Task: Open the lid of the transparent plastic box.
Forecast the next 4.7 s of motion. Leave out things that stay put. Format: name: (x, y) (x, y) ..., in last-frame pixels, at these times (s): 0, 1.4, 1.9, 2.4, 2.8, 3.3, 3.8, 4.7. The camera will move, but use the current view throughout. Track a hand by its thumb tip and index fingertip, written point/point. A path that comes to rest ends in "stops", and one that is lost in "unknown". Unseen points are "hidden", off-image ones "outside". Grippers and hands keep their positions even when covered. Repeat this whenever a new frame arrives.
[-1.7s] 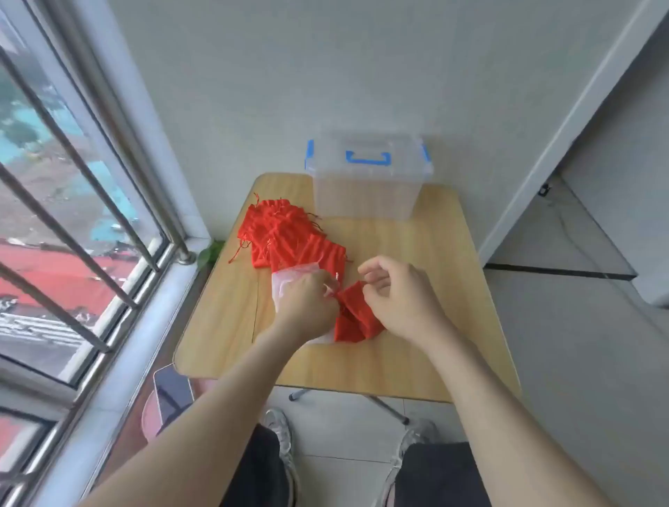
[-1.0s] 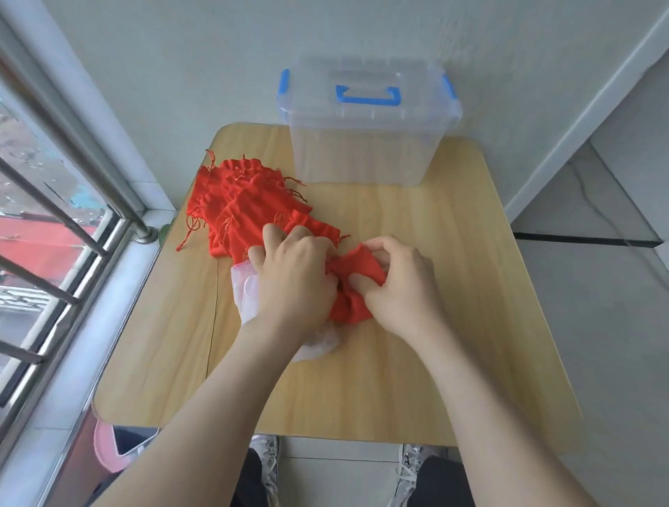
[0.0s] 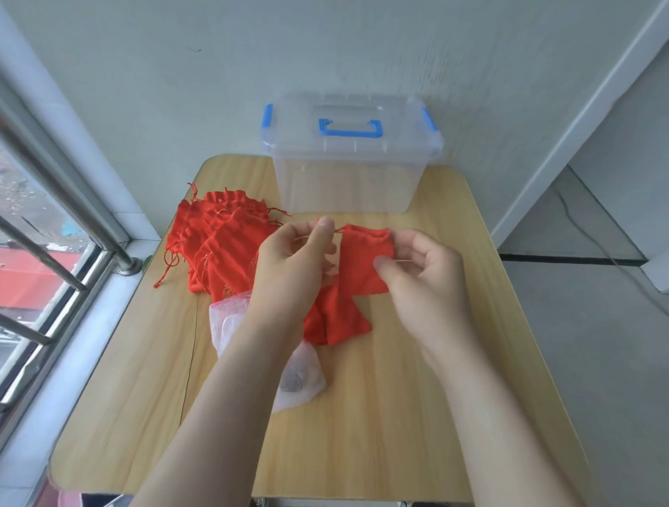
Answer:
small red drawstring bag: (364, 260) (357, 267) (350, 249) (342, 282) (338, 308) (339, 311) (340, 318) (344, 332)
left hand: (327, 220)/(332, 236) (298, 224)/(294, 208) (283, 223)/(280, 202) (283, 222)/(296, 207) (326, 233)/(336, 217) (342, 245)/(345, 230) (344, 272)/(349, 281) (372, 303)/(367, 321)
right hand: (381, 258)/(374, 239) (420, 215)/(405, 232) (434, 227)/(417, 222) (432, 233)/(416, 244) (348, 244)/(348, 246) (352, 241)/(344, 249) (396, 249)/(369, 264) (378, 229)/(360, 252)

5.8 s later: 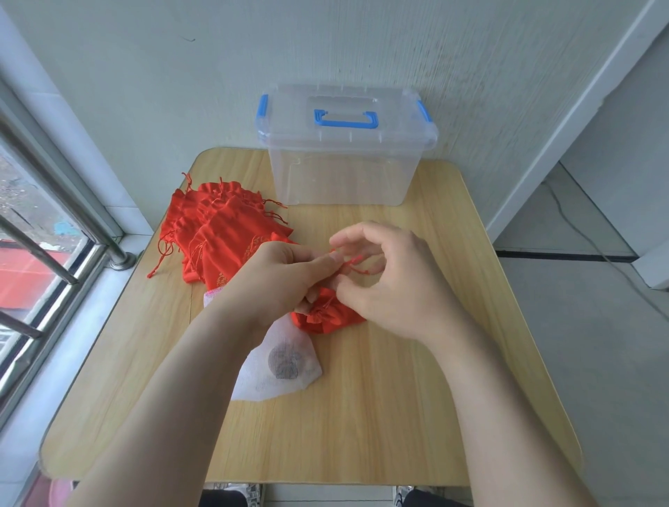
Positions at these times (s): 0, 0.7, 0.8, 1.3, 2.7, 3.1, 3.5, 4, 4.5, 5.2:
small red drawstring bag: (327, 307) (330, 295) (330, 291) (329, 274) (340, 273) (338, 277) (340, 274) (328, 273) (334, 287) (332, 292)
left hand: (341, 255)/(345, 277) (322, 279)/(313, 265) (324, 271)/(316, 269) (324, 242)/(339, 239) (307, 235)/(316, 293) (326, 240)/(335, 276) (328, 237)/(329, 265) (323, 231)/(311, 255) (323, 240)/(331, 263) (345, 238)/(336, 260)
right hand: (334, 277)/(333, 248) (350, 259)/(343, 267) (357, 254)/(349, 263) (358, 237)/(347, 241) (380, 259)/(363, 284) (356, 246)/(349, 279) (357, 244)/(364, 265) (347, 256)/(350, 266) (355, 248)/(351, 256) (345, 252)/(348, 262)

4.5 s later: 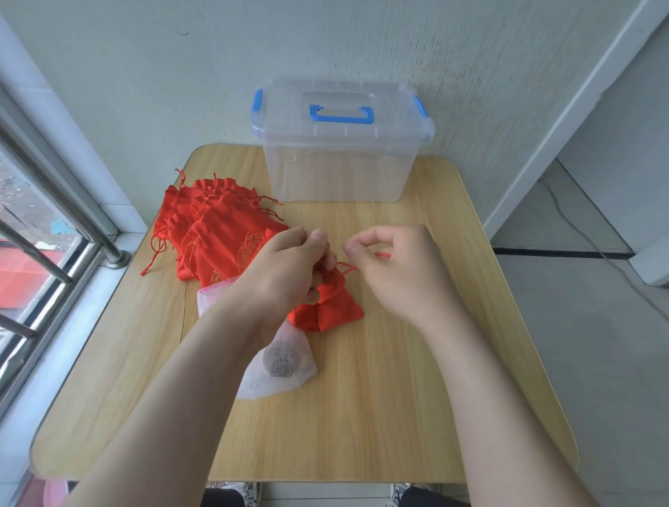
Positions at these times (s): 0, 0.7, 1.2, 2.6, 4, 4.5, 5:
small red drawstring bag: (329, 283) (327, 289) (327, 299) (324, 290) (341, 283) (346, 279) (355, 268)
left hand: (318, 236)/(326, 259) (340, 233)/(331, 256) (339, 262)/(340, 274) (329, 253)/(337, 264) (345, 251)/(344, 242) (347, 257)/(343, 260) (298, 225)/(316, 246)
right hand: (350, 244)/(346, 252) (339, 248)/(343, 258) (381, 234)/(363, 235) (332, 262)/(329, 248) (353, 246)/(345, 245) (354, 254)/(351, 256) (366, 243)/(362, 246)

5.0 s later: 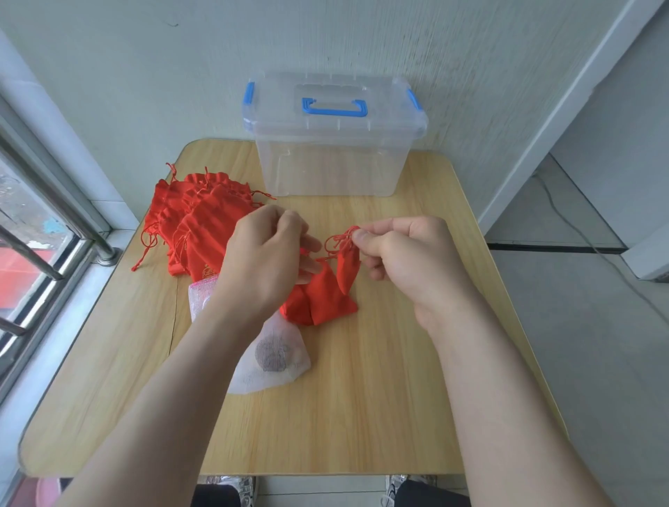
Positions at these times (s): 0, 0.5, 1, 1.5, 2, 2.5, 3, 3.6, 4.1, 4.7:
small red drawstring bag: (348, 261) (347, 259) (341, 264) (337, 267) (338, 269) (331, 277) (338, 266) (315, 265) (324, 175) (331, 172)
left hand: (289, 218)/(308, 239) (336, 240)/(324, 256) (282, 215)/(287, 232) (287, 203)/(288, 221) (328, 232)/(325, 251) (298, 215)/(295, 232) (312, 214)/(318, 220) (314, 242)/(295, 261) (336, 173)/(326, 151) (345, 150)/(328, 122)
right hand: (359, 236)/(355, 239) (362, 232)/(358, 236) (368, 241)/(365, 236) (371, 244)/(364, 251) (365, 241)/(360, 244) (351, 252)/(356, 258) (355, 237)/(355, 245) (328, 264)/(323, 249) (360, 227)/(352, 215) (409, 184)/(398, 181)

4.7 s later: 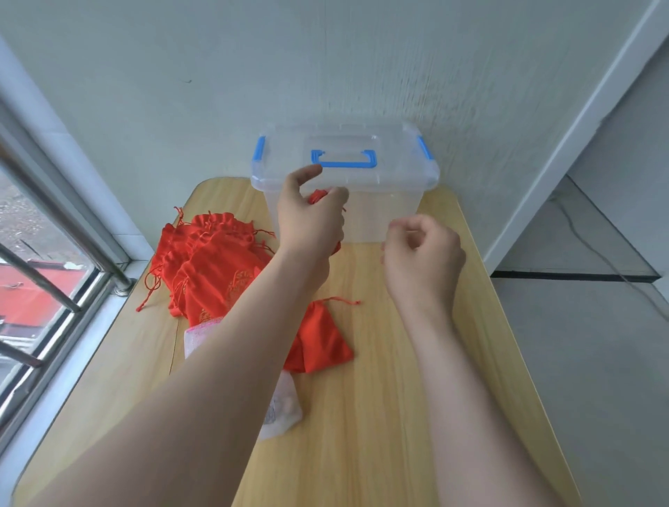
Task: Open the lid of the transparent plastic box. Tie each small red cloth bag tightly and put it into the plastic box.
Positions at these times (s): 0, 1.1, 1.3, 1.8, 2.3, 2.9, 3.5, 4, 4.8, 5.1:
small red drawstring bag: (326, 216) (294, 235) (286, 229) (266, 216) (278, 219) (293, 223) hidden hidden (343, 241) (348, 247)
transparent plastic box: (346, 207) (378, 263) (379, 263) (332, 217) stops
transparent lid with blue handle: (344, 155) (379, 206) (379, 205) (379, 202) (379, 201) (390, 165) (514, 182) (529, 230) (466, 243) (466, 243)
left hand: (339, 196)/(323, 170) (298, 207)/(281, 187) (298, 209)/(283, 189) (300, 206)/(288, 185) (303, 204)/(268, 215) (312, 186)/(273, 178) (373, 234)/(356, 189) (370, 252)/(358, 193) (339, 257)/(355, 188) (342, 269)/(347, 202)
right hand: (402, 229)/(391, 226) (492, 232)/(483, 245) (506, 247)/(493, 249) (446, 223)/(494, 213) (443, 217)/(515, 216) (482, 199)/(525, 196) (575, 267)/(554, 256) (523, 262)/(537, 266) (436, 284)/(442, 281) (430, 279)/(418, 284)

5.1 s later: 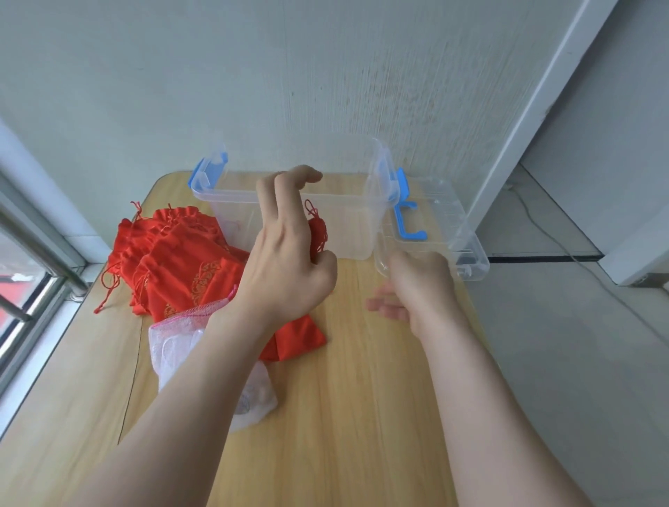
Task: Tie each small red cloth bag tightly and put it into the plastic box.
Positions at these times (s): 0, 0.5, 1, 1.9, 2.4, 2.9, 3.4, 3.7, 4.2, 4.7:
small red drawstring bag: (316, 234) (294, 249) (260, 176) (235, 220) stops
small red drawstring bag: (302, 336) (302, 336) (302, 336) (302, 336) (295, 313) (309, 318) (304, 252) (307, 253) (313, 276) (281, 331)
left hand: (309, 254)/(311, 188) (287, 261)/(295, 184) (249, 236)/(221, 181) (179, 232)/(191, 213) (262, 312)/(262, 313) (265, 327)/(262, 327) (251, 231)/(289, 256) (273, 249)/(283, 258) (254, 250)/(263, 248) (242, 260)/(254, 246)
right hand: (397, 262)/(385, 268) (295, 234)/(289, 231) (266, 169)/(271, 151) (272, 183)/(243, 170) (279, 312)/(295, 319) (302, 311)/(312, 310) (301, 264)/(297, 241) (300, 263)/(297, 233) (309, 275)/(310, 248) (324, 257)/(309, 270)

